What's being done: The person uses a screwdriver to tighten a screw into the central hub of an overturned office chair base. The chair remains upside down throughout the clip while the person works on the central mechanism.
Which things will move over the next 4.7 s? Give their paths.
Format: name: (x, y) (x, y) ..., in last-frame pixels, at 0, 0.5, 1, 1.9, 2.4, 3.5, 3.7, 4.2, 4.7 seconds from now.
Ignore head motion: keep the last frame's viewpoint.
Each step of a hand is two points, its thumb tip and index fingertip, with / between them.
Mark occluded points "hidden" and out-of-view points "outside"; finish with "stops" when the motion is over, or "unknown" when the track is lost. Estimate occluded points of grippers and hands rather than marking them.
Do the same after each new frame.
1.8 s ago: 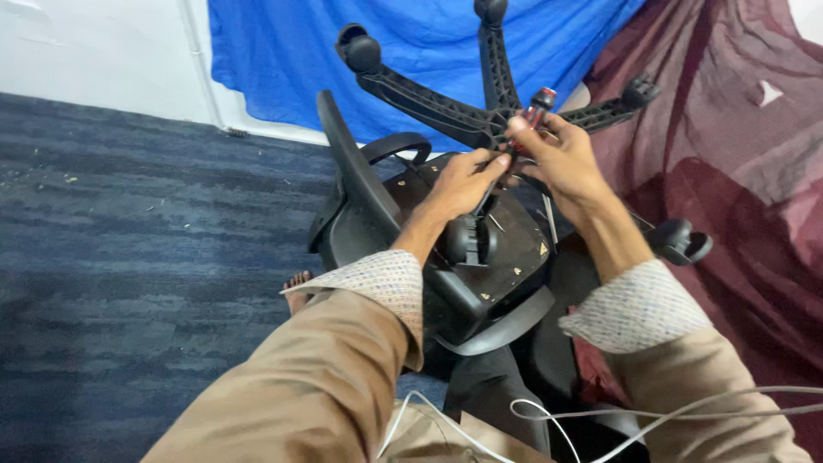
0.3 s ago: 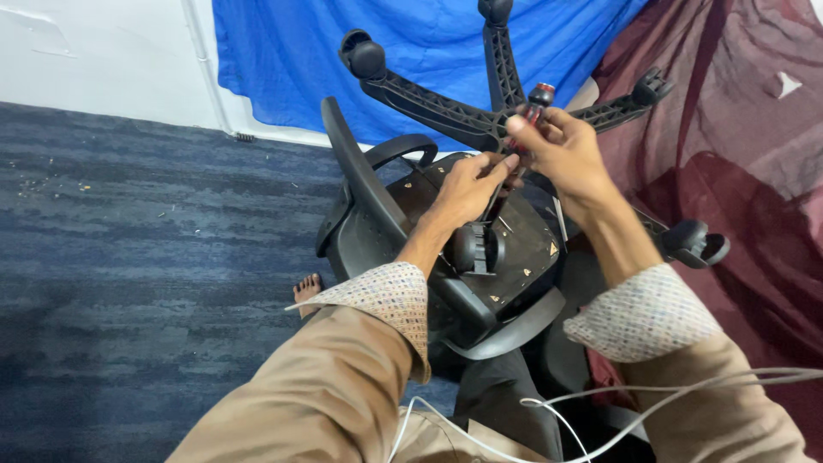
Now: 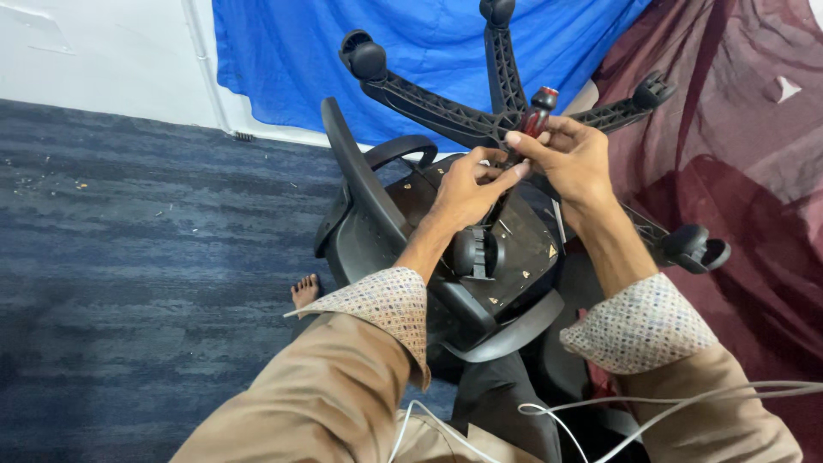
red and black screwdriver: (523, 145) (518, 141) (517, 143) (518, 143) (516, 136) (512, 142) (507, 139) (508, 137) (502, 141)
left hand: (517, 172)/(500, 160) (516, 169)/(499, 158) (514, 170)/(498, 162) (511, 168)/(503, 162) (512, 164)/(496, 157) (506, 168)/(496, 162) (500, 165)/(496, 181) (498, 152)/(503, 178) (496, 156)/(498, 154)
right hand: (513, 133)/(522, 123) (507, 138)/(520, 119) (502, 134)/(514, 126) (507, 134)/(512, 125) (511, 135)/(518, 119) (497, 135)/(512, 122) (515, 134)/(515, 114) (520, 133)/(522, 105) (521, 123)/(513, 109)

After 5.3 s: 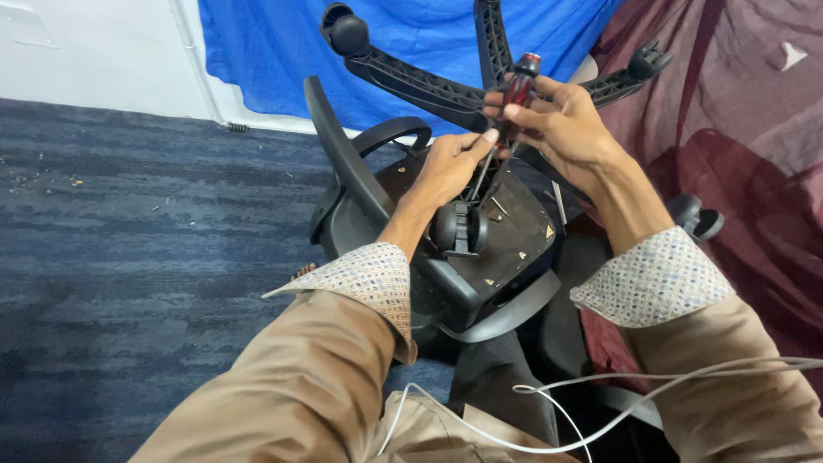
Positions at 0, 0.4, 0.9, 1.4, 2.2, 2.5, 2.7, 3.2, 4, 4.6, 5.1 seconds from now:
red and black screwdriver: (505, 120) (507, 120) (503, 117) (506, 119) (501, 112) (504, 112) (503, 112) (508, 115) (516, 116) (513, 115) (537, 99)
left hand: (496, 136)/(502, 157) (498, 138)/(502, 156) (498, 136)/(500, 136) (495, 138)/(495, 138) (497, 136)/(498, 135) (499, 134)/(499, 149) (496, 136)/(497, 136) (497, 140)/(496, 140) (506, 143)/(495, 135) (502, 139)/(507, 138) (498, 134)/(501, 157)
right hand: (510, 110)/(513, 90) (505, 98)/(502, 86) (506, 98)/(505, 88) (515, 99)/(513, 81) (488, 106)/(506, 92) (499, 104)/(503, 90) (489, 108)/(508, 96) (495, 111)/(512, 96) (503, 112)/(520, 99) (501, 113)/(517, 99) (546, 79)/(550, 66)

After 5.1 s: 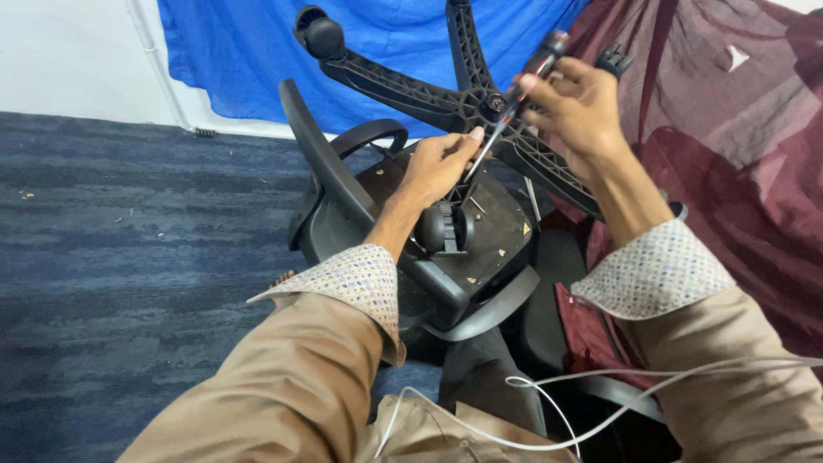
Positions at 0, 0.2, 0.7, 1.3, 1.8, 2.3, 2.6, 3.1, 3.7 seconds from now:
red and black screwdriver: (516, 100) (518, 102) (485, 116) (496, 114) (495, 118) (492, 122) (494, 117) (473, 113) (482, 116)
left hand: (479, 135)/(482, 158) (482, 135)/(484, 138) (483, 127)/(490, 130) (489, 130)/(497, 136) (484, 133)/(496, 140) (487, 141)/(494, 148) (488, 144)/(483, 139) (483, 140)/(482, 143) (476, 136)/(484, 136)
right hand: (524, 81)/(527, 68) (529, 82)/(534, 67) (495, 94)/(499, 70) (504, 98)/(502, 76) (507, 105)/(506, 82) (496, 113)/(497, 97) (476, 109)/(489, 98) (463, 107)/(481, 85) (489, 94)/(486, 86)

